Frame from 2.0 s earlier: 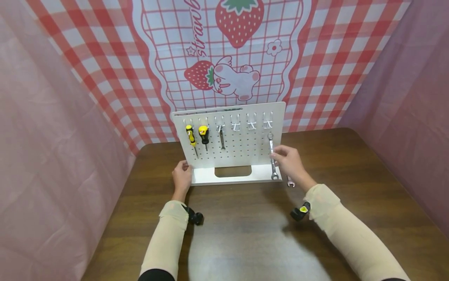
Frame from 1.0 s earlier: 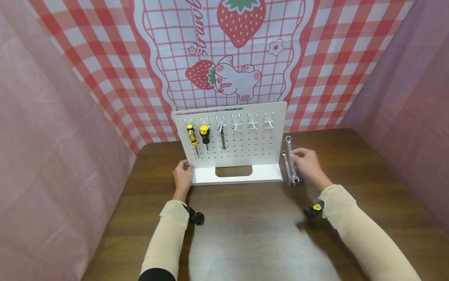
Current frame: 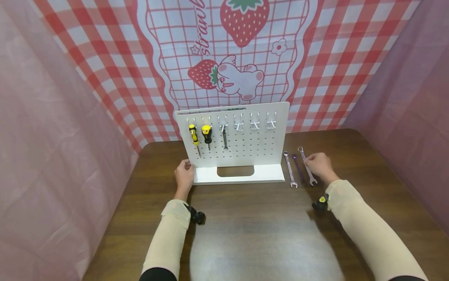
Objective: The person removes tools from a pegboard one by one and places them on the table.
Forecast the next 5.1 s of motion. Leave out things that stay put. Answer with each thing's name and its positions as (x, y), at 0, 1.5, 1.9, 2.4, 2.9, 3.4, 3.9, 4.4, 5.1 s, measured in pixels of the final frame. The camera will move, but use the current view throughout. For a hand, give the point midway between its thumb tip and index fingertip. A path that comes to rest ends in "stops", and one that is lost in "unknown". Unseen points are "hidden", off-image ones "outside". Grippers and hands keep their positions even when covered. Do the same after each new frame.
small silver wrench: (224, 137) (224, 137) (224, 137) (224, 137) (224, 137) (222, 139) (223, 145) (228, 148) (228, 152)
right hand: (309, 161) (305, 153) (282, 147) (251, 143) (233, 138) (228, 140) (226, 145) (229, 146) (229, 148)

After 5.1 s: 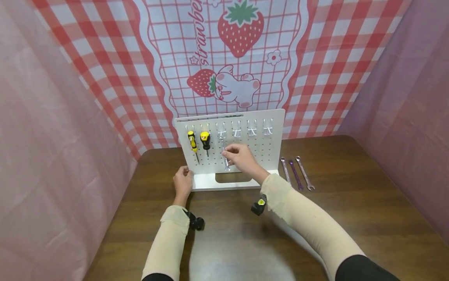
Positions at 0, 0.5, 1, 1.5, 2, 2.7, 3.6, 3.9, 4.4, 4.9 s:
small silver wrench: (226, 157) (225, 158) (229, 158) (242, 159) (261, 161) (287, 158) (309, 163) (313, 168) stops
right hand: (227, 153) (225, 155) (230, 157) (245, 158) (265, 158) (290, 158) (313, 161) (316, 166) stops

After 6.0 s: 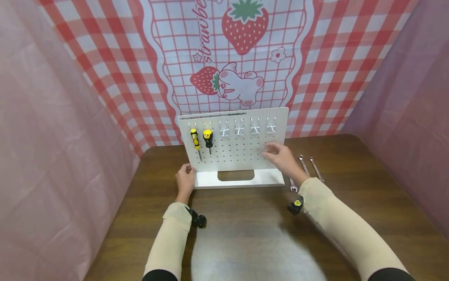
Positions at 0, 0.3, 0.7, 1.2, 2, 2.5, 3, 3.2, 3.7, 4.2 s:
stubby black and yellow screwdriver: (208, 140) (208, 140) (208, 140) (208, 140) (208, 140) (207, 142) (206, 144) (206, 145) (206, 146) (215, 153)
right hand: (267, 150) (254, 147) (238, 147) (225, 144) (212, 144) (211, 145) (210, 148) (210, 149) (210, 151) (219, 156)

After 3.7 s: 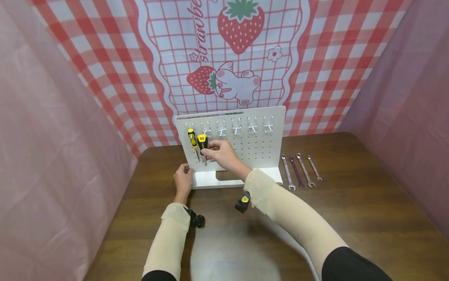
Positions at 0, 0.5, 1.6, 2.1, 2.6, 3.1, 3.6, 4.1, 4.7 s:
stubby black and yellow screwdriver: (203, 146) (213, 153) (256, 159) (287, 157) (316, 158) (324, 162) stops
right hand: (208, 151) (217, 156) (260, 160) (292, 157) (319, 159) (327, 165) (328, 165) (327, 152) (294, 153)

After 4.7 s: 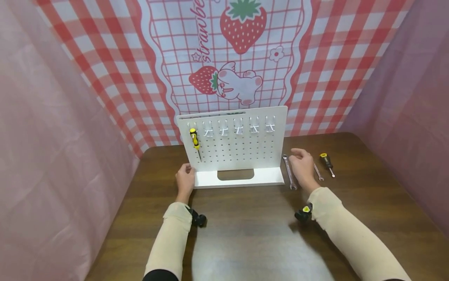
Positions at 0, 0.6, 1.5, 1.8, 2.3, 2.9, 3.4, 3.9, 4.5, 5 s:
right hand: (295, 153) (276, 150) (246, 146) (240, 145) (235, 145) (223, 144) (206, 144) (199, 145) (199, 148) (199, 152)

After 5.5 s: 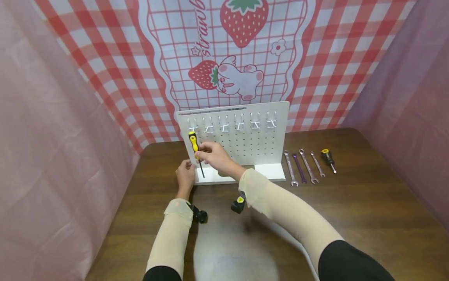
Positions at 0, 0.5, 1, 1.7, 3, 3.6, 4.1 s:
long yellow and black screwdriver: (196, 152) (213, 154) (235, 157) (254, 156) (295, 154) (315, 154) (330, 151)
right hand: (201, 153) (216, 154) (237, 157) (257, 155) (299, 153) (319, 151) (333, 148)

